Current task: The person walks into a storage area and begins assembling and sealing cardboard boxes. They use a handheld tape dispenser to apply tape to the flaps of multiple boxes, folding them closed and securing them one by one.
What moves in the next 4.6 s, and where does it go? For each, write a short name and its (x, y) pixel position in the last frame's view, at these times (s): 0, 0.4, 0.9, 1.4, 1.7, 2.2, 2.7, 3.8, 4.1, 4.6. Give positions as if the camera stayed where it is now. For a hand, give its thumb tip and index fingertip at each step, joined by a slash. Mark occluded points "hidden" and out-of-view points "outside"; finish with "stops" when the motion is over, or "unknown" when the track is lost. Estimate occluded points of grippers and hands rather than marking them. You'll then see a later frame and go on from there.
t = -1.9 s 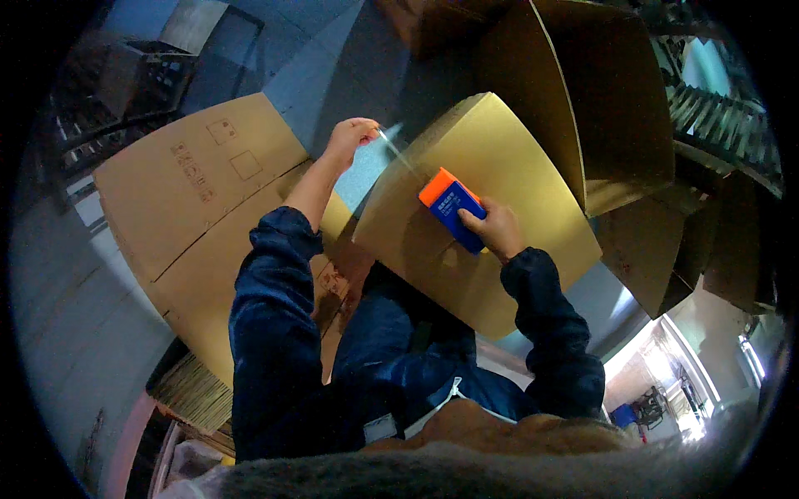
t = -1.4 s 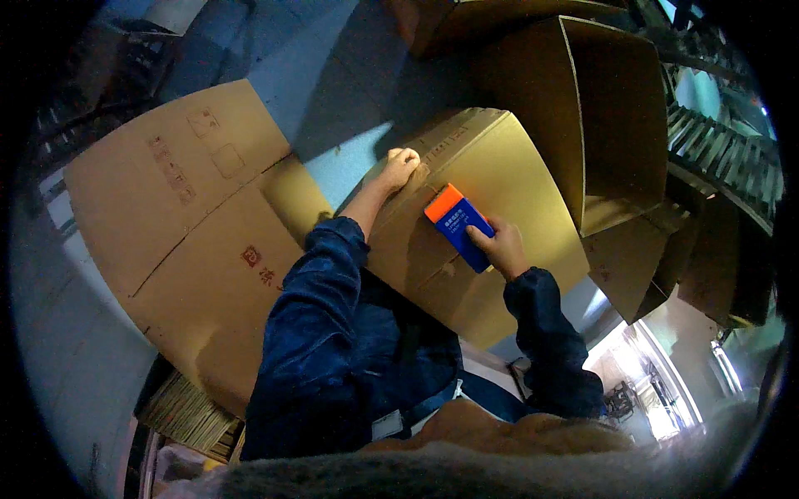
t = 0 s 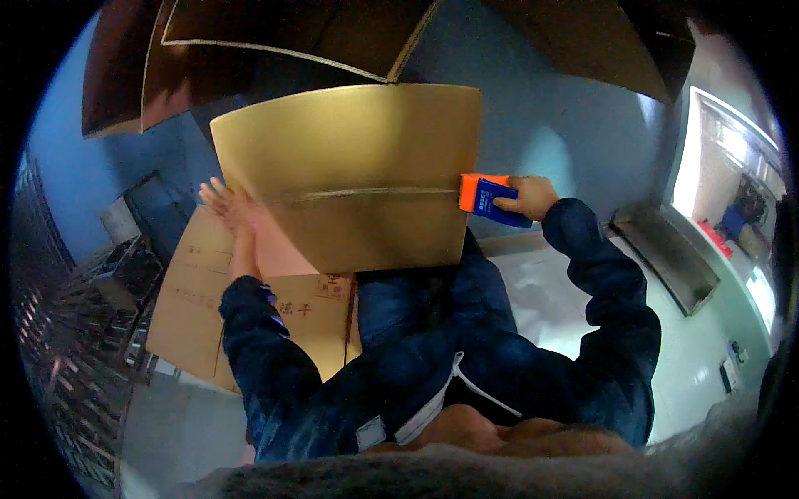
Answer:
orange and blue tape dispenser: (492, 200) (488, 195) (511, 187) (469, 177) (471, 169) (465, 168) (521, 35) (511, 118) (427, 202) (423, 207)
brown cardboard box: (350, 181) (378, 163) (421, 150) (421, 147) (421, 145) (332, 178) (380, 132) (401, 148) (406, 135) (406, 135)
left hand: (249, 179)/(235, 166) (429, 170)/(425, 142) (427, 172)/(422, 144) unknown
right hand: (496, 201)/(508, 189) (494, 203)/(504, 192) (516, 197)/(521, 186) (452, 180)/(460, 177) (460, 179)/(469, 178) (453, 187)/(467, 182) (509, 58)/(528, 52) (498, 144)/(516, 137) (447, 234)/(450, 215) (440, 238)/(441, 217)

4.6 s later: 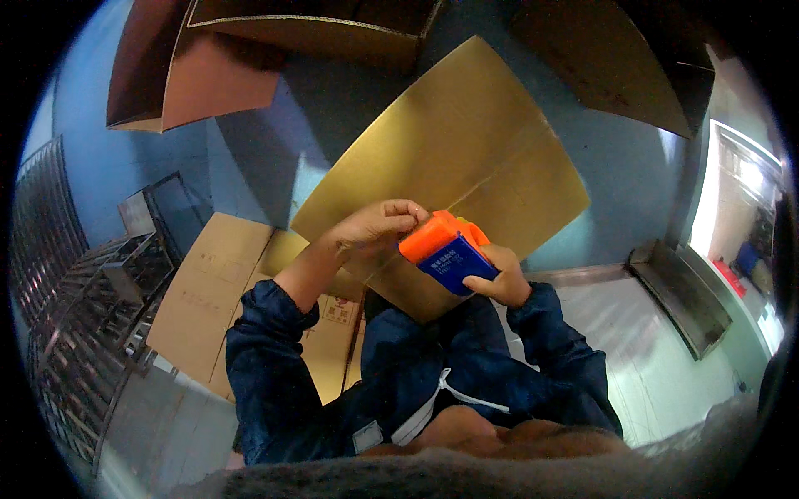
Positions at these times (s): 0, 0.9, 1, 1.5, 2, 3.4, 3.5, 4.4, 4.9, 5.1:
orange and blue tape dispenser: (448, 251) (424, 198) (419, 189) (411, 176) (421, 189) (552, 290) (557, 308) (578, 288) (502, 339) (532, 316)
brown cardboard box: (439, 177) (439, 177) (439, 177) (439, 177) (482, 179) (528, 264) (533, 268) (554, 243) (635, 282) (665, 268)
left hand: (413, 217)/(421, 220) (328, 108)/(340, 116) (324, 103)/(337, 108) (370, 114)/(371, 117) (335, 139)/(334, 131) (411, 182)/(405, 172) (445, 188)/(437, 169) (481, 184)/(458, 148) (605, 280)/(598, 271) (645, 324)/(644, 314)
right hand: (463, 285)/(466, 262) (436, 221)/(446, 206) (429, 208)/(440, 195) (417, 184)/(431, 179) (435, 207)/(443, 195) (535, 294)/(538, 298) (542, 309)/(545, 314) (564, 297)/(570, 298) (498, 353)/(503, 341) (525, 327)/(537, 319)

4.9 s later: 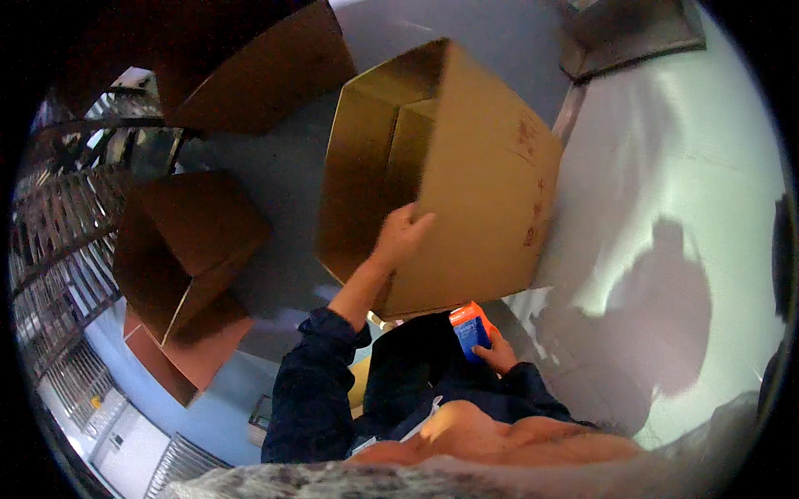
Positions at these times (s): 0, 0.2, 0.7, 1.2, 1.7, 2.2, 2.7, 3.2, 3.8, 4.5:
orange and blue tape dispenser: (471, 331) (469, 290) (462, 261) (368, 299) (329, 328) (289, 368) (265, 431) (253, 433) (239, 412) (225, 362)
brown cardboard box: (437, 181) (436, 121) (418, 106) stops
cardboard box with red print: (327, 432) (327, 432) (327, 432) (327, 432) (360, 450) (340, 455) (321, 425) (307, 386) (299, 367) (310, 354)
left hand: (427, 217)/(426, 214) (508, 187)/(500, 177) (376, 282)/(370, 266) (373, 476)/(370, 488) (399, 463)/(403, 476) (375, 474)/(365, 475) (363, 448)/(348, 450) (385, 425)/(362, 431) (400, 421)/(381, 424) (430, 419)/(428, 416)
right hand: (472, 346)/(481, 327) (470, 306)/(481, 284) (463, 272)/(471, 256) (374, 311)/(373, 294) (332, 332)/(326, 318) (290, 372)/(289, 361) (264, 439)/(264, 423) (253, 449)/(248, 427) (235, 428)/(234, 406) (234, 374)/(224, 356)

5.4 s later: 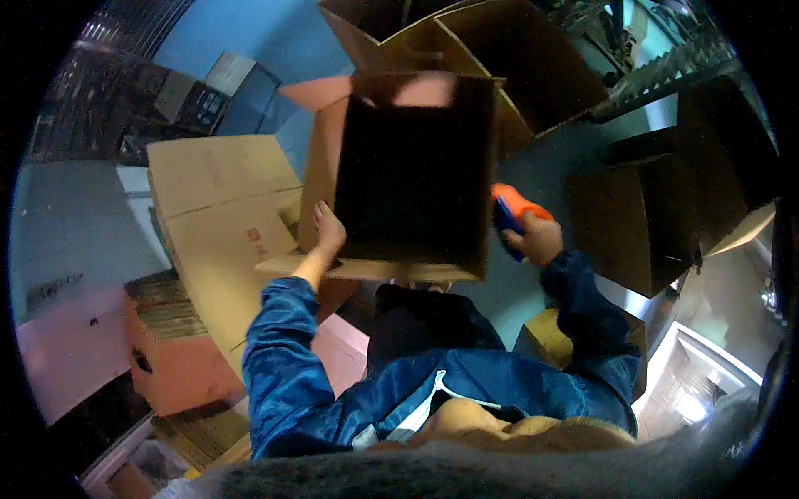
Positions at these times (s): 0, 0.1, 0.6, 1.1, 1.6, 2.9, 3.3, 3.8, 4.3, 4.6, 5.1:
orange and blue tape dispenser: (516, 218) (509, 223) (491, 189) (491, 180) (505, 170) (407, 141) (406, 140) (505, 147) (494, 153) (364, 181) (326, 189)
cardboard box with red print: (399, 177) (387, 174) (370, 179) (371, 179) (385, 174) (352, 170) (351, 176) (359, 176) (356, 173) (348, 169) (342, 168)
left hand: (330, 219)/(320, 207) (352, 213)/(334, 198) (363, 203)/(343, 192) (357, 202)/(345, 188) (486, 230)/(475, 193) (263, 222)/(265, 217) (299, 188)/(288, 184) (303, 185)/(295, 182) (308, 183)/(294, 174) (309, 186)/(293, 165) (299, 186)/(300, 183)
right hand: (509, 234)/(523, 221) (497, 237)/(510, 226) (482, 216)/(497, 209) (487, 185)/(505, 184) (500, 181)/(517, 175) (414, 136)/(418, 144) (413, 135)/(415, 144) (510, 141)/(506, 144) (502, 155)/(504, 158) (374, 181)/(381, 176) (332, 184)/(340, 182)

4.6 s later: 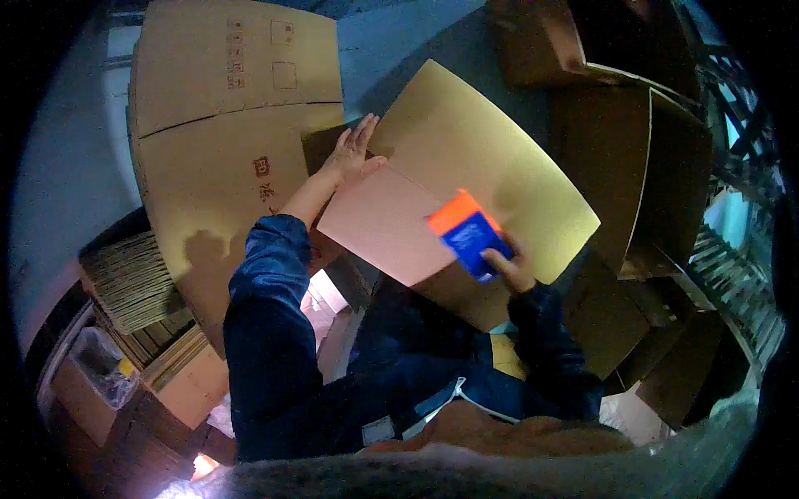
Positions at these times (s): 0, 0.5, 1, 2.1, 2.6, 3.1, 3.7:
orange and blue tape dispenser: (469, 235) (414, 201) (414, 200) (421, 190) (408, 186) (514, 271) (546, 299)
cardboard box with red print: (456, 197) (451, 193) (451, 193) (460, 196) (457, 194) (452, 210) (506, 218)
left hand: (382, 161)/(373, 118) (371, 160)/(372, 151) (384, 165)/(390, 166) (382, 139)/(380, 141) (395, 133)/(385, 125) (361, 129)/(347, 115) (524, 247)/(537, 223)
right hand: (486, 255)/(490, 239) (428, 209)/(433, 199) (428, 207)/(435, 198) (423, 188)/(443, 186) (406, 187)/(431, 188) (519, 278)/(524, 272) (549, 304)/(553, 298)

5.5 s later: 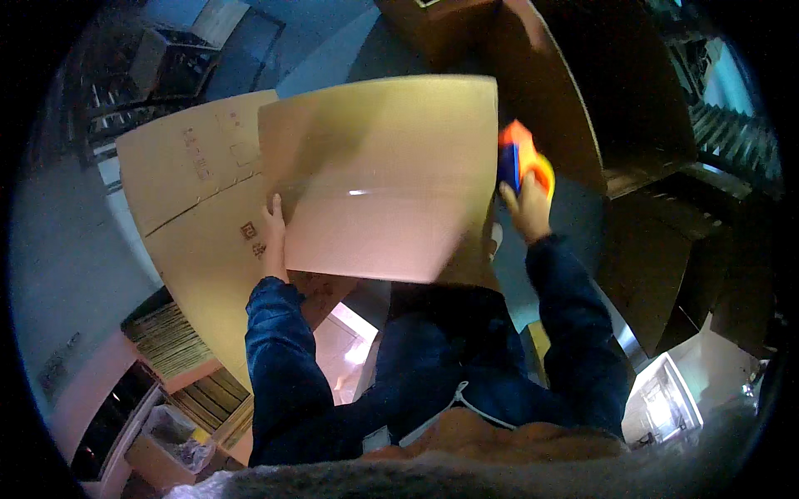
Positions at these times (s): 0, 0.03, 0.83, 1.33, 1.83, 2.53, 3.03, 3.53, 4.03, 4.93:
orange and blue tape dispenser: (522, 162) (518, 121) (411, 248) (401, 216) (386, 180) (364, 158) (549, 273) (530, 250) (511, 229) (541, 177)
cardboard box with red print: (381, 181) (376, 166) (415, 157) (415, 157) (415, 157) (433, 164) (430, 171) (429, 170) (435, 166) (412, 139)
left hand: (278, 198)/(269, 202) (283, 201)/(276, 205) (358, 222)/(377, 222) (362, 184)/(375, 186) (296, 145)/(306, 147) (312, 155)/(311, 149) (303, 151)/(302, 147) (332, 135)/(316, 123) (347, 136)/(337, 132) (381, 170)/(363, 151)
right hand: (501, 179)/(521, 174) (501, 159)/(522, 156) (428, 263)/(435, 247) (419, 229)/(421, 214) (392, 188)/(398, 176) (365, 159)/(388, 160) (548, 275)/(557, 269) (486, 232)/(491, 231) (499, 232)/(508, 233) (535, 181)/(552, 187)

